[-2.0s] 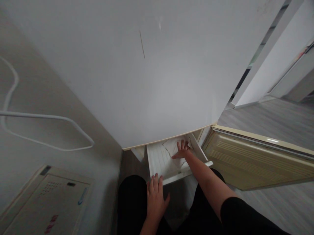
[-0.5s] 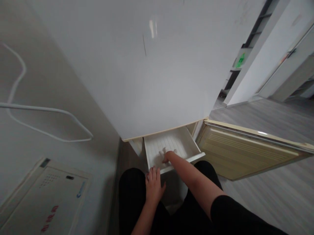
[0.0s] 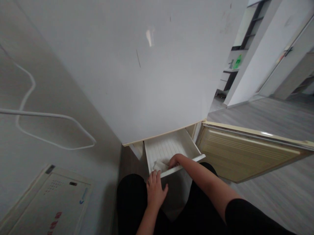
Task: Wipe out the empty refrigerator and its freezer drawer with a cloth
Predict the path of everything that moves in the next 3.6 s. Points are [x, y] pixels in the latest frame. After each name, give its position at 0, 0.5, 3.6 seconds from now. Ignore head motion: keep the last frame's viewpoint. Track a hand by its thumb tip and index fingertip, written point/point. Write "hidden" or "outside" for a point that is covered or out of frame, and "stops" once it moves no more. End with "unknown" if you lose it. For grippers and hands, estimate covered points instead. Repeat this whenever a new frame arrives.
white cloth: [167, 162] [171, 162] [151, 161]
left hand: [163, 182]/[160, 171] [163, 182]/[160, 171] [156, 183]/[146, 173]

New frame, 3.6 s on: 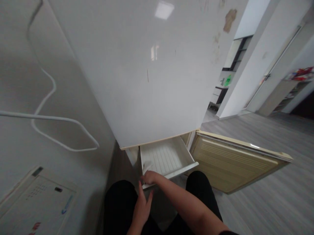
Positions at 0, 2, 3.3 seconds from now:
white cloth: [146, 167] [188, 146] [184, 161]
left hand: [150, 190]/[140, 180] [154, 190]/[148, 179] [154, 190]/[148, 179]
right hand: [140, 181]/[141, 182] [192, 149]/[191, 155] [190, 158]/[190, 159]

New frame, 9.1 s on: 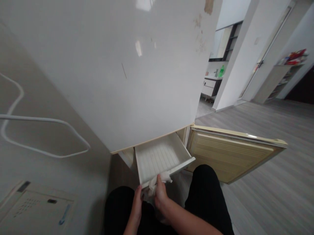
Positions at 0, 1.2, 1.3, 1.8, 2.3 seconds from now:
white cloth: [158, 183] [174, 184] [174, 184] [170, 181] [166, 178]
white plastic freezer drawer: [161, 160] [159, 148] [159, 147] stops
left hand: [141, 185]/[144, 183] [157, 152]/[157, 153] [156, 150]/[157, 151] [169, 155]/[167, 156] unknown
right hand: [158, 174]/[152, 177] [177, 172]/[174, 177] [178, 172]/[175, 177] unknown

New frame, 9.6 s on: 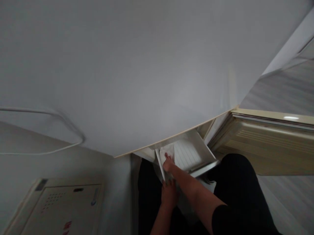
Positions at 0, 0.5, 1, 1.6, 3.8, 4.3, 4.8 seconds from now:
white cloth: [167, 153] [180, 147] [170, 156] hidden [165, 171] [188, 175] [180, 179]
left hand: [177, 192]/[174, 181] [178, 188]/[174, 182] [177, 188]/[174, 182] [177, 187]/[175, 182] [169, 193]/[163, 178] [178, 197]/[177, 176] [170, 174]/[170, 167]
right hand: [163, 165]/[164, 164] [186, 148]/[186, 139] [170, 171]/[165, 159] unknown

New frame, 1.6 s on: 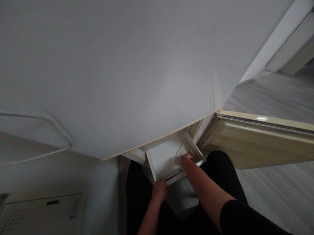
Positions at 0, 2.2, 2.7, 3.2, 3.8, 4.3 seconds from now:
white cloth: hidden [156, 172] [179, 174] [171, 179] [196, 162] [198, 139]
left hand: [168, 187]/[166, 183] [161, 194]/[155, 179] [170, 197]/[169, 176] [161, 175]/[162, 167] [168, 180]/[166, 175] [171, 181]/[167, 176]

